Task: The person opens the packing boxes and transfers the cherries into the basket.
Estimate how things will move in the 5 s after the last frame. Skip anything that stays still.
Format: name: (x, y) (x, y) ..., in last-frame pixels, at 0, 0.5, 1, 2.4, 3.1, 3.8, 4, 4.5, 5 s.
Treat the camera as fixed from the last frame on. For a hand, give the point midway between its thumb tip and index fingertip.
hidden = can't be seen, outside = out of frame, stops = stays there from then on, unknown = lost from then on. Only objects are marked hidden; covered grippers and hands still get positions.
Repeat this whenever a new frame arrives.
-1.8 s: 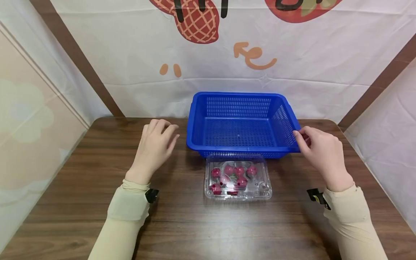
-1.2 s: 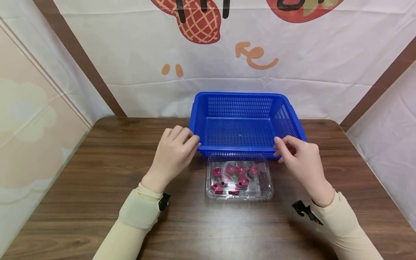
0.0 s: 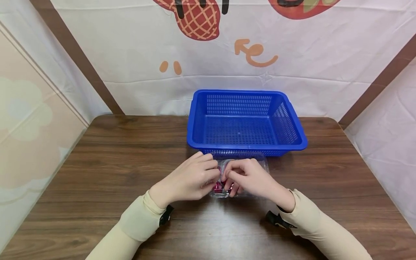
left hand: (205, 180) (205, 193) (207, 193) (204, 191) (206, 190) stops
right hand: (216, 177) (208, 202) (208, 221) (199, 206) (207, 197) (209, 197) (209, 196) (209, 197) (214, 201)

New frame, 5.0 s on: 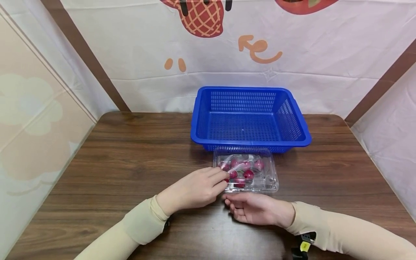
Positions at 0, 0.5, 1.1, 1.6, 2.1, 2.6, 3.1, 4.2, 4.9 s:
left hand: (212, 184) (218, 184) (229, 185) (246, 185) (264, 190) (273, 186) (271, 182) (270, 179) (269, 178)
right hand: (217, 196) (236, 204) (270, 190) stops

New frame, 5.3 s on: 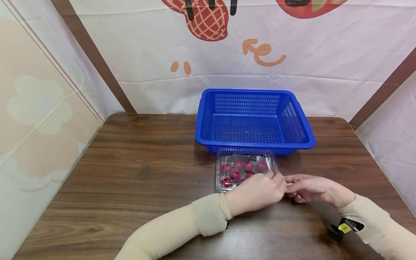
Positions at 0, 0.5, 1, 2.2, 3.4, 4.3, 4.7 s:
clear plastic clamshell box: (248, 172) (249, 172) (248, 172) (251, 173) (252, 173) (255, 176) (256, 179)
left hand: (271, 181) (268, 181) (254, 178) (235, 174) (225, 167) (225, 158) (224, 151)
right hand: (273, 189) (275, 188) (275, 188) (275, 189) (273, 188) (281, 184) (285, 184)

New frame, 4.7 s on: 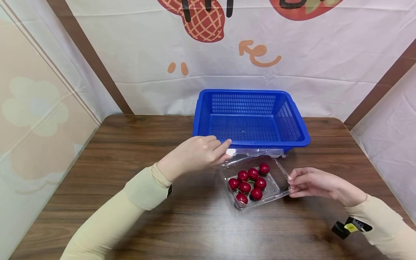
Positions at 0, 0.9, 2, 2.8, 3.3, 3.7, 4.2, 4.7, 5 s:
clear plastic clamshell box: (254, 177) (257, 184) (248, 185) (242, 187) (240, 187) (239, 188) (237, 187) (238, 185) (239, 183)
left hand: (221, 150) (208, 150) (197, 164) (192, 171) (190, 174) stops
right hand: (281, 182) (286, 178) (283, 170) (276, 167) (273, 166) (271, 167) (272, 166) (274, 165) (273, 161)

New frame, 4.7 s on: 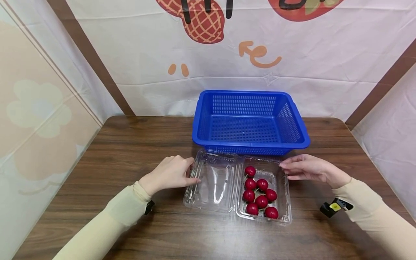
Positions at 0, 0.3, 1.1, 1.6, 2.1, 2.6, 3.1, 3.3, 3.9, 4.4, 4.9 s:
clear plastic clamshell box: (237, 186) (238, 184) (241, 182) stops
left hand: (186, 176) (187, 176) (189, 176) (191, 177) (191, 178) (191, 176) (198, 169) (207, 169) (227, 174) (231, 175) (231, 178)
right hand: (274, 166) (273, 162) (273, 158) (276, 157) (275, 157) (275, 157) (280, 155) (280, 155) (280, 159) (279, 159) (276, 159)

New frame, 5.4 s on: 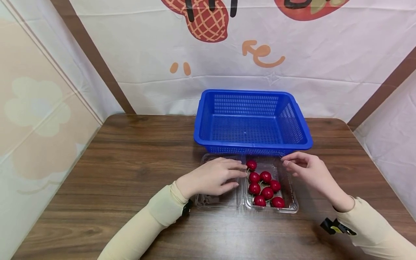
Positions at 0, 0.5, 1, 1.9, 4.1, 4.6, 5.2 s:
red cherry with stem: (266, 177) (266, 177) (266, 177) (266, 176) (273, 167) (277, 161) (285, 154)
right hand: (274, 161) (267, 167) (260, 172) (256, 177) (261, 168) (266, 162) (272, 154)

